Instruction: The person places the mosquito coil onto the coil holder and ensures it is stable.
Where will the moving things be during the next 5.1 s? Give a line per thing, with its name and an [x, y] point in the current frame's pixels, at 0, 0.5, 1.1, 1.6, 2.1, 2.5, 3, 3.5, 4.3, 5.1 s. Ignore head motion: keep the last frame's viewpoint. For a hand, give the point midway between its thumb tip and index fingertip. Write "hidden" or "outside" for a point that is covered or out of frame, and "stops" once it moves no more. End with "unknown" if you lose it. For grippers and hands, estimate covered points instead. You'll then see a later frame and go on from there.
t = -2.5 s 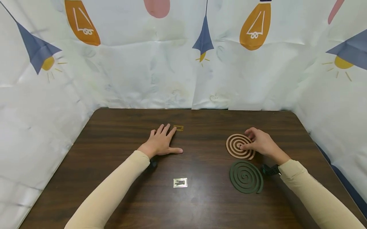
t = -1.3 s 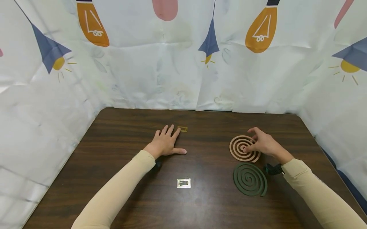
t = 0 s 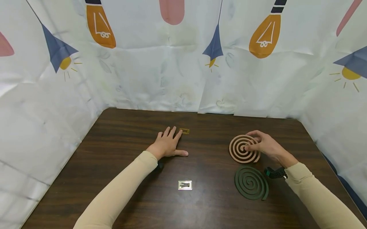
tan spiral mosquito coil: [244, 148] [245, 147] [244, 144] [242, 141] [239, 137] [234, 134] [229, 131] [224, 128] [215, 123] [209, 123]
right hand: [241, 142] [241, 143] [241, 140] [238, 137] [234, 132] [230, 129] [224, 126] [219, 122] [211, 118] [205, 116]

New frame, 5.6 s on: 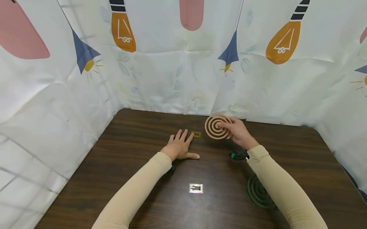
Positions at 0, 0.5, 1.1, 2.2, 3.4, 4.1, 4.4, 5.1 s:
tan spiral mosquito coil: [218, 127] [214, 126] [210, 127] [205, 128] [200, 130] stops
right hand: [215, 120] [211, 120] [206, 121] [200, 123] [196, 125] stops

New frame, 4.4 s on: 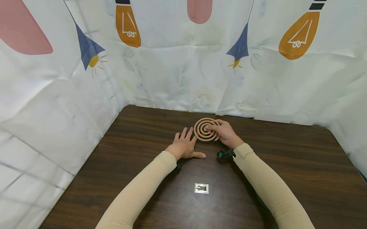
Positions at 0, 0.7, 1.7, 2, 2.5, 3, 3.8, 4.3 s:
right hand: [202, 125] [202, 124] [202, 125] [202, 125] [204, 124] [210, 125] [219, 129] [231, 129]

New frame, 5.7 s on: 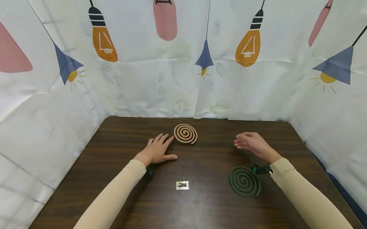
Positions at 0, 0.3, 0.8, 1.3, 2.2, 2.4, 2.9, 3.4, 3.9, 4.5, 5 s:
silver metal coil holder: [182, 185] [182, 185] [182, 185] [182, 185] [182, 185] [182, 185] [182, 185] [182, 185] [182, 185] [183, 181] [185, 178]
left hand: [169, 147] [167, 152] [166, 161] [166, 171] [166, 180] [167, 179] [169, 182] [168, 188] [168, 193] [170, 190] [171, 192]
right hand: [232, 137] [236, 142] [241, 151] [245, 157] [245, 163] [244, 164] [244, 166] [242, 171] [241, 174] stops

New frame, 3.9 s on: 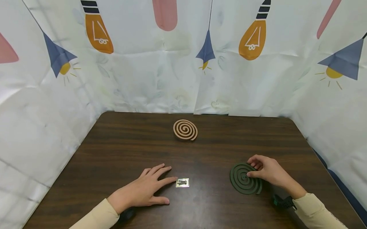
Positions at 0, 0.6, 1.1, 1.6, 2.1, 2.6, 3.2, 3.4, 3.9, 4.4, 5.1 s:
dark green spiral mosquito coil: [246, 178] [246, 179] [245, 180] [243, 177] [239, 172] [236, 166] [233, 161] [232, 160] [228, 160] [223, 160] [216, 159]
silver metal coil holder: [182, 183] [183, 179] [185, 176] stops
right hand: [243, 172] [242, 172] [242, 172] [241, 170] [235, 167] [233, 160] [230, 157] [228, 156] [223, 156] [218, 156] [210, 153]

